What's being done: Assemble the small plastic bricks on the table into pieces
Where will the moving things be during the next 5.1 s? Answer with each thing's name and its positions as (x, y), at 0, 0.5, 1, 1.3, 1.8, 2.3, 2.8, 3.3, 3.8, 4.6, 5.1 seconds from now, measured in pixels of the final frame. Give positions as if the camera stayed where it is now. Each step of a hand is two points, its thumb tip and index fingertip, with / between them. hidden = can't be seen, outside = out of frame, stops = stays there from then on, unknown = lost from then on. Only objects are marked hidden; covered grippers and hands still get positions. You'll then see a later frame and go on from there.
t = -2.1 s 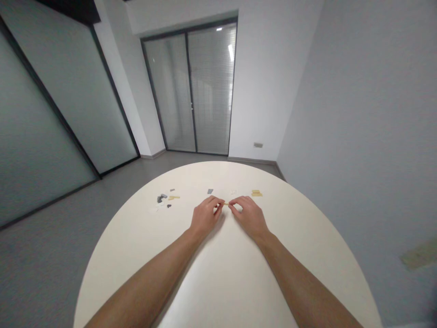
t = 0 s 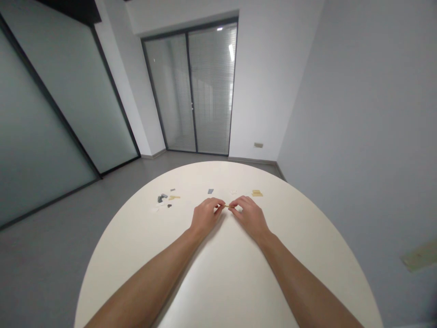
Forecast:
long tan plastic brick: (227, 206) (228, 207) (228, 207) (228, 207) (227, 207) (227, 206) (227, 206) (231, 204) (242, 203) (249, 200) (256, 195)
right hand: (231, 208)/(231, 208) (233, 207)/(232, 209) (233, 207)/(232, 209) (232, 207)/(231, 208) (232, 207)/(231, 209) (232, 208)/(230, 208) (232, 207)/(230, 207) (236, 206)/(235, 206) (244, 204)/(244, 203) (253, 201)/(252, 202) (258, 194)/(257, 194)

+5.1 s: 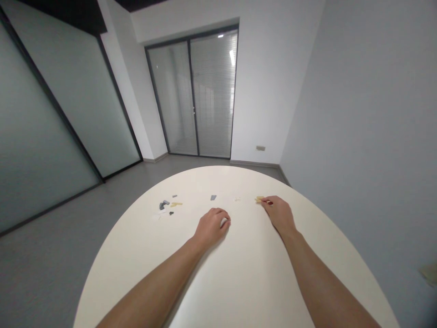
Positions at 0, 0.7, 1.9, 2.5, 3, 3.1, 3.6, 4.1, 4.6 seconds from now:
small dark gray plastic brick: (171, 213) (171, 213) (171, 213) (171, 213) hidden hidden hidden hidden (226, 219)
left hand: (228, 221)/(230, 222) (228, 221)/(230, 218) (228, 221)/(230, 216) (203, 210)/(195, 201) (197, 207)/(184, 201) (197, 207)/(184, 201) (205, 211)/(209, 200) (197, 212)/(202, 205) (221, 220)/(229, 212)
right hand: (263, 201)/(262, 201) (265, 201)/(263, 199) (258, 200)/(254, 197) (256, 208)/(255, 198) (255, 210)/(255, 200) (256, 210)/(255, 200) (256, 211)/(254, 200) (256, 211)/(254, 201) (236, 220)/(231, 214)

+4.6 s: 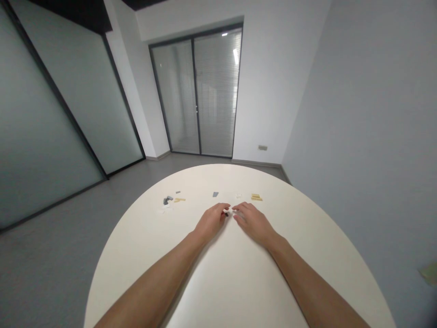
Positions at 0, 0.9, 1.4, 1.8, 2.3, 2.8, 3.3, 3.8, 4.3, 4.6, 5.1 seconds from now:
small dark gray plastic brick: (227, 214) (229, 215) (229, 208) stops
left hand: (222, 215)/(230, 207) (225, 215)/(230, 209) (227, 209)/(229, 206) stops
right hand: (236, 215)/(232, 210) (233, 216)/(231, 215) (232, 209)/(229, 208) stops

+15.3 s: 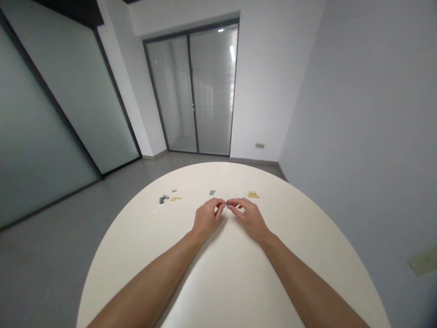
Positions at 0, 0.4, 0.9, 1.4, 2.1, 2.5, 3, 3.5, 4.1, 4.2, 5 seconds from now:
left hand: (223, 205)/(226, 205) (223, 205)/(225, 205) (224, 206)/(226, 206) (224, 207)/(226, 207) (224, 205)/(226, 207) (224, 205)/(226, 207) (224, 205)/(226, 207) (225, 207)/(226, 208) (223, 209)/(226, 208) (223, 209)/(227, 207) (226, 214)/(231, 213)
right hand: (229, 207)/(226, 203) (229, 206)/(226, 204) (229, 206)/(226, 207) (230, 205)/(227, 209) (228, 207)/(227, 204) (228, 207)/(226, 204) (229, 207)/(226, 205) (229, 207)/(225, 205) (229, 209)/(227, 208) (228, 209)/(228, 209) (231, 212)/(229, 213)

